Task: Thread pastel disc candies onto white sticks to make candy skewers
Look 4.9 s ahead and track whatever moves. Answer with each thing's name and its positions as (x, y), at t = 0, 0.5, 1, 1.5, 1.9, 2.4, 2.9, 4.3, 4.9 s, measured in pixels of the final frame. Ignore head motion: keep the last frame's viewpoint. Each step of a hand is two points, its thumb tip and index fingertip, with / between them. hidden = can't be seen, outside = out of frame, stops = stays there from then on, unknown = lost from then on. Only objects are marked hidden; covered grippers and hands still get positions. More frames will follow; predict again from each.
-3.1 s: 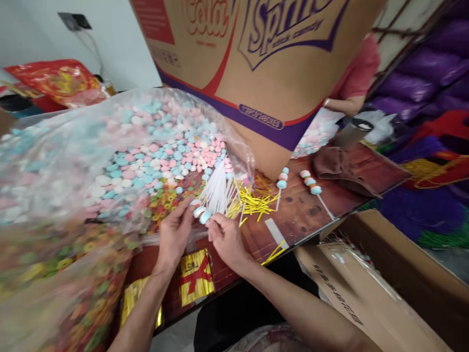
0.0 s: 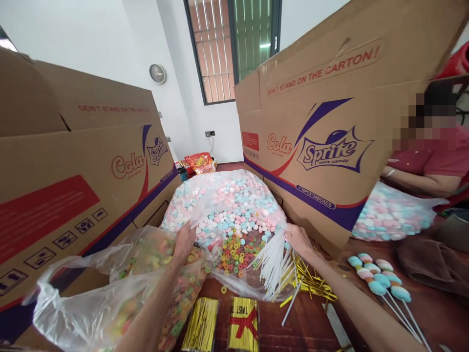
clear bag of pastel disc candies: (226, 213) (229, 218) (230, 219) (238, 219) (236, 213) stops
left hand: (198, 226)/(200, 225) (196, 238)/(201, 236) (198, 247)/(203, 243) (220, 241)/(217, 229) (229, 219)/(225, 215) (236, 239)/(233, 225) (252, 277)/(253, 264) (255, 251)/(256, 248) (269, 251)/(272, 251)

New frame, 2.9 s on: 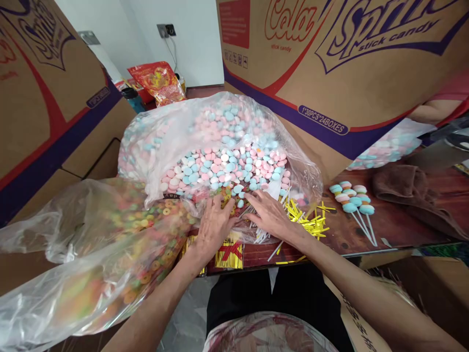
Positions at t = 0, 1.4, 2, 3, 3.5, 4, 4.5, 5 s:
white skewer stick: hidden hidden (265, 186) (281, 207) (285, 216) (271, 207) (248, 216) (246, 222)
left hand: (233, 215)/(235, 202) (237, 191)/(238, 187) (252, 189)/(255, 189) (252, 189)/(254, 192) (254, 193)/(251, 192) (249, 205)/(255, 198) (239, 205)/(236, 203) (238, 214)/(237, 208)
right hand: (246, 213)/(244, 200) (262, 211)/(263, 196) (263, 189)/(262, 192) (285, 212)/(277, 218) (285, 213)/(282, 225) (276, 215)/(271, 219) (256, 224)/(248, 225) (252, 226)/(244, 233)

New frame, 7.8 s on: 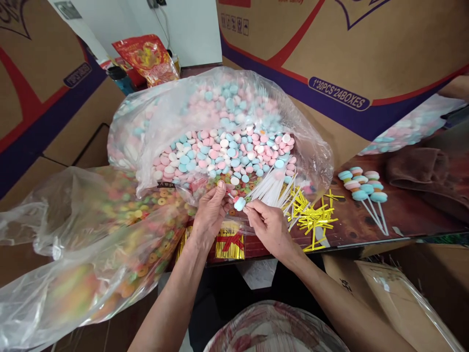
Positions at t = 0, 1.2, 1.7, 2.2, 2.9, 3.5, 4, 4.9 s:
white skewer stick: (245, 208) (244, 214) (242, 215) (252, 209) (245, 215) (240, 212) (245, 209) (259, 207)
blue disc candy: (240, 203) (239, 210) (237, 211) (247, 204) (239, 210) (233, 207) (239, 203) (253, 201)
red gummy ring: hidden hidden hidden hidden hidden (226, 205) (233, 198) (247, 198)
left hand: (226, 180)/(232, 186) (178, 184)/(182, 186) (184, 182)/(189, 178) unknown
right hand: (246, 207)/(247, 219) (243, 214)/(249, 228) (242, 216)/(246, 230) (253, 211)/(252, 220) (254, 218)/(243, 216) (248, 215)/(242, 224) (251, 214)/(249, 222) (265, 213)/(261, 219)

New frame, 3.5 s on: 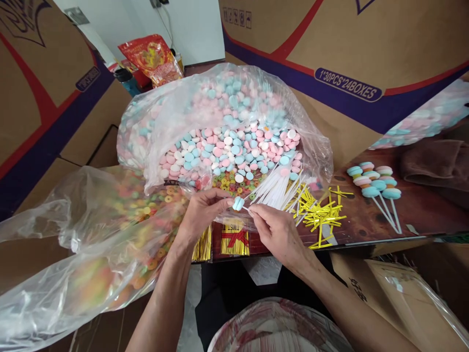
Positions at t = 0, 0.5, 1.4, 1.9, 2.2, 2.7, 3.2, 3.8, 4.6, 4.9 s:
white skewer stick: (245, 208) (250, 206) (264, 204) (263, 206) (267, 203) (270, 199) (272, 197) (262, 200) (259, 207) (255, 209)
blue disc candy: (238, 203) (244, 200) (258, 198) (256, 199) (260, 197) (263, 193) (266, 192) (256, 195) (253, 202) (248, 204)
red gummy ring: (231, 201) (238, 195) (252, 195) (251, 194) (255, 192) (259, 189) (262, 187) (251, 191) (248, 199) (244, 202)
white disc candy: hidden hidden hidden hidden hidden hidden hidden (243, 182) (245, 195) (241, 200)
left hand: (235, 199)/(232, 198) (224, 204)/(229, 205) (233, 205)/(241, 206) (231, 202)/(234, 202) (236, 182)/(242, 179) (245, 176)/(247, 175) (245, 182)/(251, 173) (249, 185)/(245, 177) (242, 200)/(247, 190) (240, 204)/(241, 193)
right hand: (253, 212)/(247, 221) (256, 211)/(254, 219) (270, 210)/(266, 216) (270, 208)/(265, 215) (274, 207)/(268, 213) (278, 204)/(271, 210) (281, 203)/(274, 208) (269, 205)/(263, 212) (264, 210)/(266, 222) (260, 212)/(260, 225)

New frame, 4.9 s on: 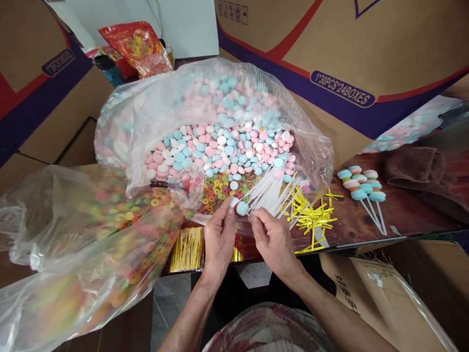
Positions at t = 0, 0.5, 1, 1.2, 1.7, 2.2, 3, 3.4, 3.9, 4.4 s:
white skewer stick: (249, 213) (253, 210) (253, 213) (252, 213) (251, 214) (249, 218) (243, 219) (240, 218) (263, 209) (263, 210)
blue disc candy: (243, 208) (248, 208) (248, 210) (247, 209) (246, 211) (243, 215) (237, 215) (235, 213) (258, 205) (259, 206)
red gummy ring: (238, 206) (243, 204) (243, 206) (241, 205) (241, 207) (238, 211) (235, 210) (233, 210) (255, 201) (256, 202)
white disc candy: (234, 203) (240, 201) (239, 202) (236, 201) (236, 203) (233, 208) (231, 207) (231, 207) (253, 198) (253, 198)
yellow-green gummy ring: hidden hidden (225, 193) (224, 193) (228, 198) (227, 203) (227, 204) hidden hidden hidden
left hand: (233, 208)/(234, 196) (231, 205)/(236, 192) (225, 193)/(226, 192) (226, 194)/(223, 192) (223, 191)/(227, 191) (227, 193)/(231, 197) (227, 193)/(232, 200) (227, 193)/(233, 201) (238, 186)/(241, 187) (231, 184)/(237, 183)
right hand: (254, 217)/(255, 230) (254, 211)/(257, 227) (252, 214)/(255, 229) (253, 215)/(255, 230) (252, 216)/(254, 230) (250, 219)/(252, 233) (242, 220)/(243, 233) (239, 217)/(240, 230) (258, 209)/(259, 224) (261, 211)/(261, 225)

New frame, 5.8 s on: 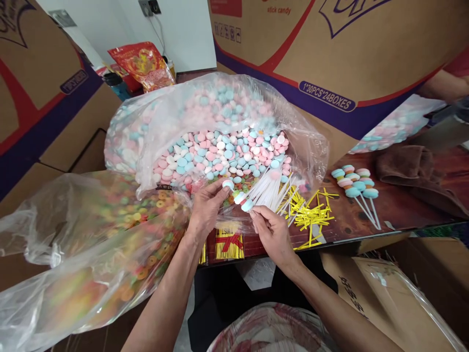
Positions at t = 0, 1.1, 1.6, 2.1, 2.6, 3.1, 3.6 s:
white skewer stick: (252, 208) (249, 212) (250, 211) (262, 207) (268, 205) (387, 194) (390, 201)
blue disc candy: (247, 205) (244, 208) (246, 207) (259, 204) (264, 201) (383, 187) (386, 188)
red gummy ring: (243, 201) (242, 205) (242, 203) (256, 200) (261, 197) (380, 183) (384, 184)
white disc candy: (240, 198) (239, 201) (239, 200) (254, 196) (259, 194) (378, 179) (383, 179)
yellow-green gummy ring: (236, 195) (237, 197) (237, 196) (252, 193) (257, 191) (376, 175) (380, 176)
pale blue and white disc candy: (228, 185) (236, 192) (234, 192) (251, 190) (255, 189) (375, 171) (379, 172)
left hand: (232, 187)/(230, 178) (234, 195)/(239, 189) (235, 194)/(234, 185) (242, 195)/(243, 187) (248, 197)/(245, 186) (229, 193)/(229, 192) (232, 178)/(237, 175)
right hand: (252, 212)/(248, 220) (250, 214)/(249, 224) (251, 212)/(249, 222) (258, 211)/(257, 221) (266, 208)/(265, 220) (383, 195)/(378, 200) (297, 192)/(291, 191)

